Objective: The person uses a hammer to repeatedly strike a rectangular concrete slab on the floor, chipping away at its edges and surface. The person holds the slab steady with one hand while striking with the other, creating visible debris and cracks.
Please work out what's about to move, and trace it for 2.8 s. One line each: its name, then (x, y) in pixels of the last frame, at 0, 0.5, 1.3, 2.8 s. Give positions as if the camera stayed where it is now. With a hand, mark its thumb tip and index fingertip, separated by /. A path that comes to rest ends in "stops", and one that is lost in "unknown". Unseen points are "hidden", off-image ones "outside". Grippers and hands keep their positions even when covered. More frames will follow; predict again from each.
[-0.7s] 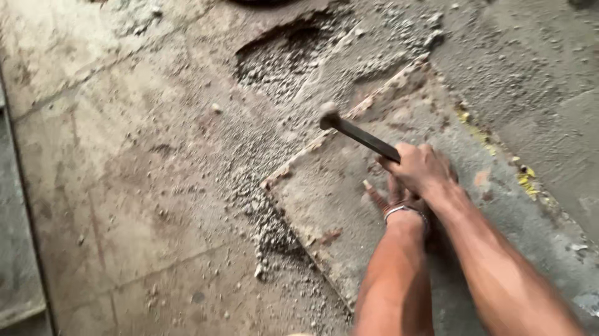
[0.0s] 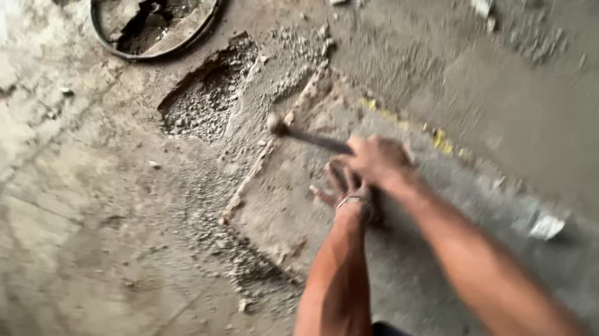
hammer with dark handle: (316, 140) (418, 61) hidden outside
left hand: (376, 203)/(366, 168) (370, 203)/(357, 150) (307, 188)/(296, 140) (346, 196)/(348, 158)
right hand: (328, 161)/(352, 154) (401, 107)/(412, 118) (313, 127)/(334, 133) outside/(211, 310)

